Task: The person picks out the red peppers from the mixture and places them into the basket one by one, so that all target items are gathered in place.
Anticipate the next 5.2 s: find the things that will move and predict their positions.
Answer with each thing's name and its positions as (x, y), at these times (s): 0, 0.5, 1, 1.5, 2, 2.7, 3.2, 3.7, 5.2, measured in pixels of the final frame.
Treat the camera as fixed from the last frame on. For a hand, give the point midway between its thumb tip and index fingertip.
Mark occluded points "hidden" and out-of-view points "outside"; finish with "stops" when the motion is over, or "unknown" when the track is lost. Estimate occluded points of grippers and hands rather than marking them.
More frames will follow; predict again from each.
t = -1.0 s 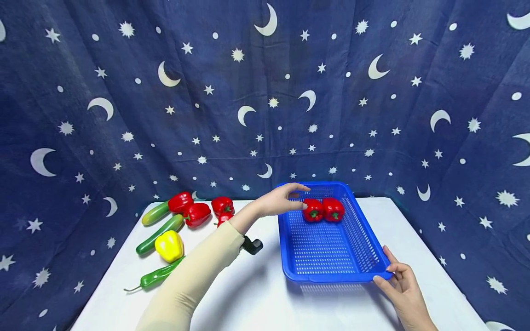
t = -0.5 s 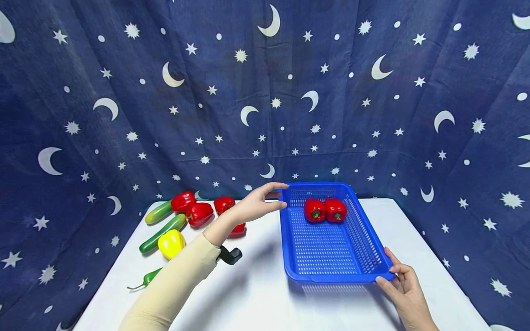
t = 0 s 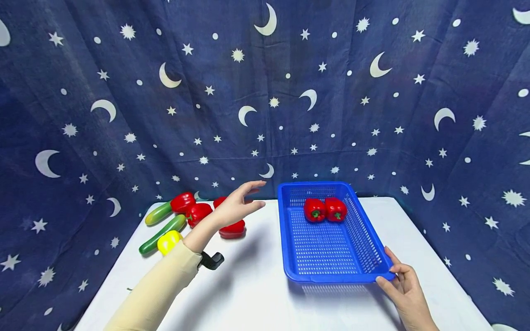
left hand: (266, 193) (245, 203) (237, 211) (234, 218) (234, 224) (232, 225) (234, 231) (235, 226) (234, 235)

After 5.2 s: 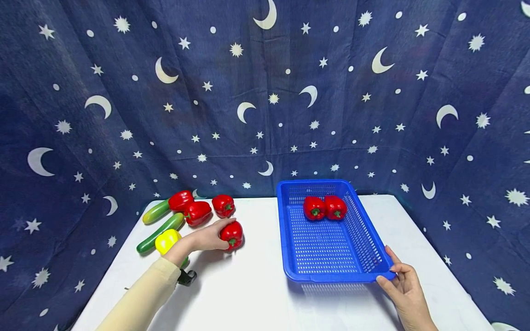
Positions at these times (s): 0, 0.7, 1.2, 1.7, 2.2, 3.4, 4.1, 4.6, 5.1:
red bell pepper: (231, 235) (232, 236) (232, 236) (232, 233) (241, 216) (289, 202) (318, 209) (338, 214) (339, 217)
left hand: (233, 234) (235, 233) (235, 233) (235, 231) (243, 215) (291, 201) (322, 206) (342, 213) (343, 216)

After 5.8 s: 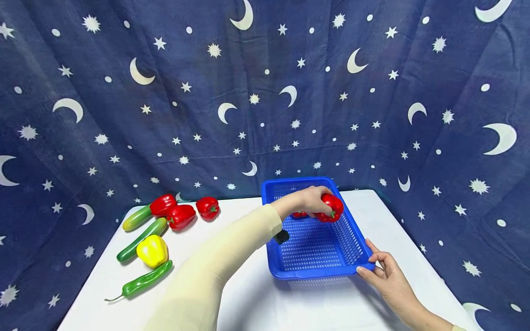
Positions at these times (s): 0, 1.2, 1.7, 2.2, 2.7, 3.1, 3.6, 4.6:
red bell pepper: (330, 209) (325, 229) stops
left hand: (334, 207) (331, 228) (329, 226) (328, 225) (331, 208) (314, 192) (278, 182) (227, 187)

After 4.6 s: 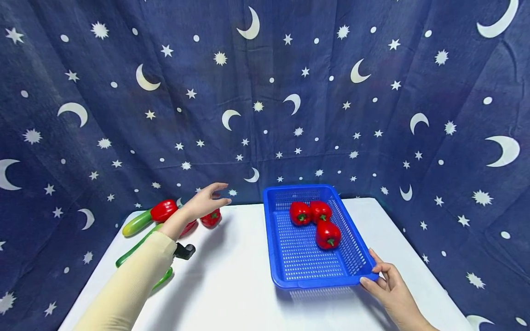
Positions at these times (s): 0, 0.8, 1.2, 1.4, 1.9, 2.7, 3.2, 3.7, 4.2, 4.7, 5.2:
red bell pepper: (210, 216) (210, 216) (210, 216) (211, 214) (212, 214) (219, 218) (223, 223) stops
left hand: (230, 193) (210, 202) (211, 206) (212, 208) (212, 211) (220, 215) (225, 220) stops

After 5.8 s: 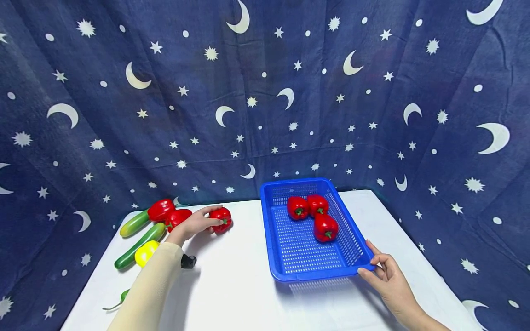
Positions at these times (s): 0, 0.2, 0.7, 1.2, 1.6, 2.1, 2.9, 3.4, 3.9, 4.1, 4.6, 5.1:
red bell pepper: (220, 220) (220, 220) (220, 217) (222, 207) (226, 203) (239, 200) (264, 201) (280, 205) (285, 211) (287, 211) (295, 215) (300, 220)
left hand: (223, 216) (223, 216) (222, 212) (223, 203) (227, 199) (239, 197) (265, 198) (282, 202) (288, 208) (290, 208) (299, 214) (305, 219)

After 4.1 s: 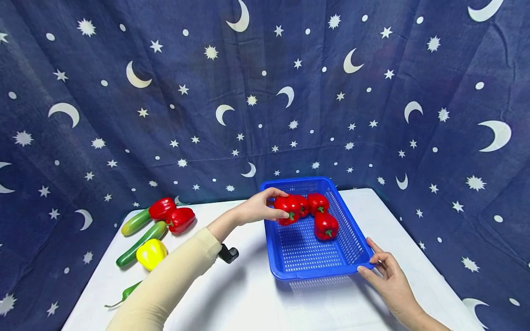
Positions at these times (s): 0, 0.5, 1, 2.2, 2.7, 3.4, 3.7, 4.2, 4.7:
red bell pepper: (287, 210) (295, 214) (300, 219) (303, 225) (304, 226) stops
left hand: (290, 207) (299, 212) (305, 217) (310, 224) stops

